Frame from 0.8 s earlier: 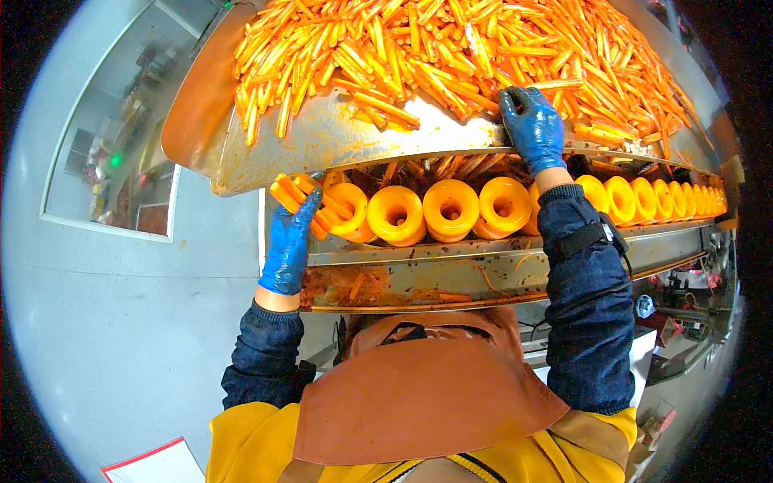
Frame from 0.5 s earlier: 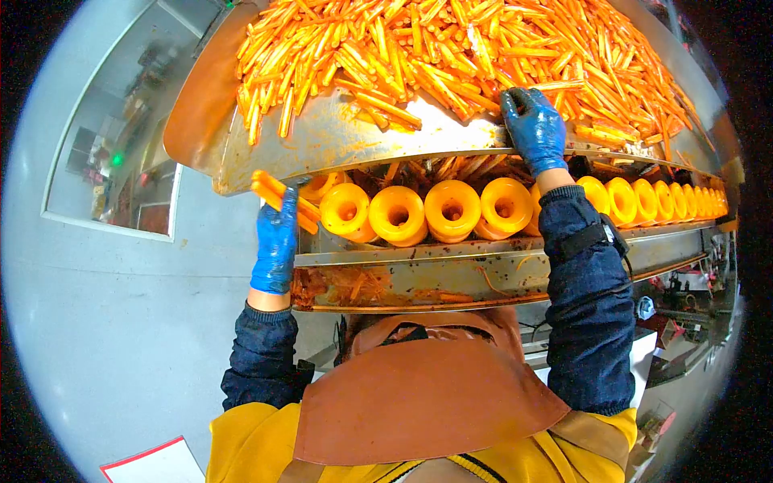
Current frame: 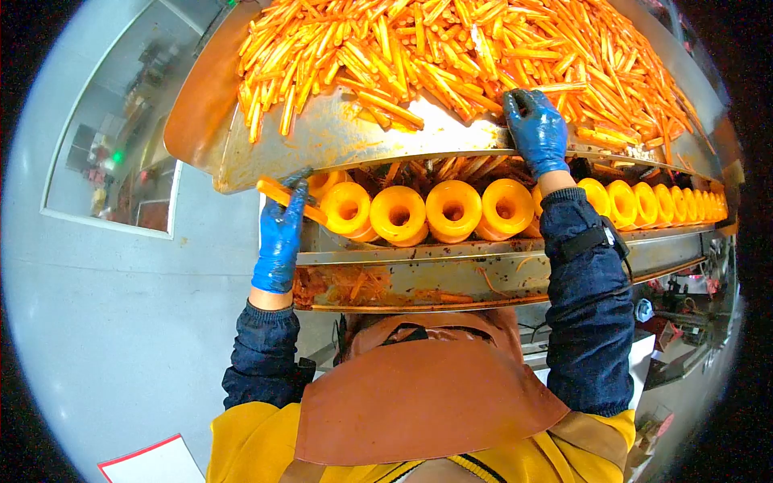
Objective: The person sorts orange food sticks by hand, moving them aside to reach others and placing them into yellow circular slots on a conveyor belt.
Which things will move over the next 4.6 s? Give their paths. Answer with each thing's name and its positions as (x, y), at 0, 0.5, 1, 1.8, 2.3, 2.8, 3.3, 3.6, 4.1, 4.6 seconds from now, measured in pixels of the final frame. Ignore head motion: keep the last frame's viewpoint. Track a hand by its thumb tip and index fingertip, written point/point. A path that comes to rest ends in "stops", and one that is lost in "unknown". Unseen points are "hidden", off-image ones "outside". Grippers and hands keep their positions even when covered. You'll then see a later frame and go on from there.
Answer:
bunch of orange food sticks: (389, 110) (389, 110) (391, 108) (302, 192) (306, 187) (268, 184) hidden hidden hidden hidden
bunch of orange food sticks: hidden hidden hidden hidden hidden (356, 65) (356, 65) (363, 55) (302, 95) (314, 178)
left hand: (304, 188)/(306, 173) (294, 183)/(294, 170) (366, 111)/(379, 94) (321, 183)/(316, 174) (301, 177)/(296, 161) (287, 175)/(289, 161) (323, 118)/(325, 95) (366, 66)/(383, 51) (306, 76)/(309, 71) (332, 179)/(325, 169)

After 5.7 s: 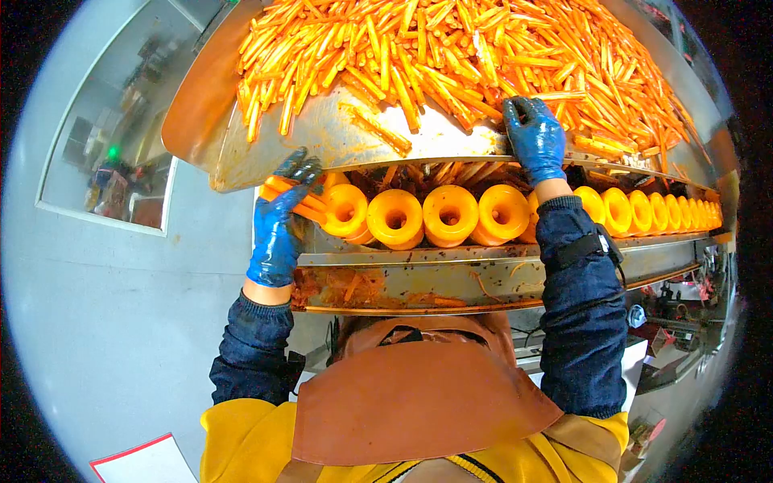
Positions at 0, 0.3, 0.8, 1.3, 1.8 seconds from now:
left hand: (302, 189)/(302, 152) (292, 189)/(281, 151) (301, 181)/(305, 161) (298, 177)/(297, 161) (386, 120)/(400, 113)

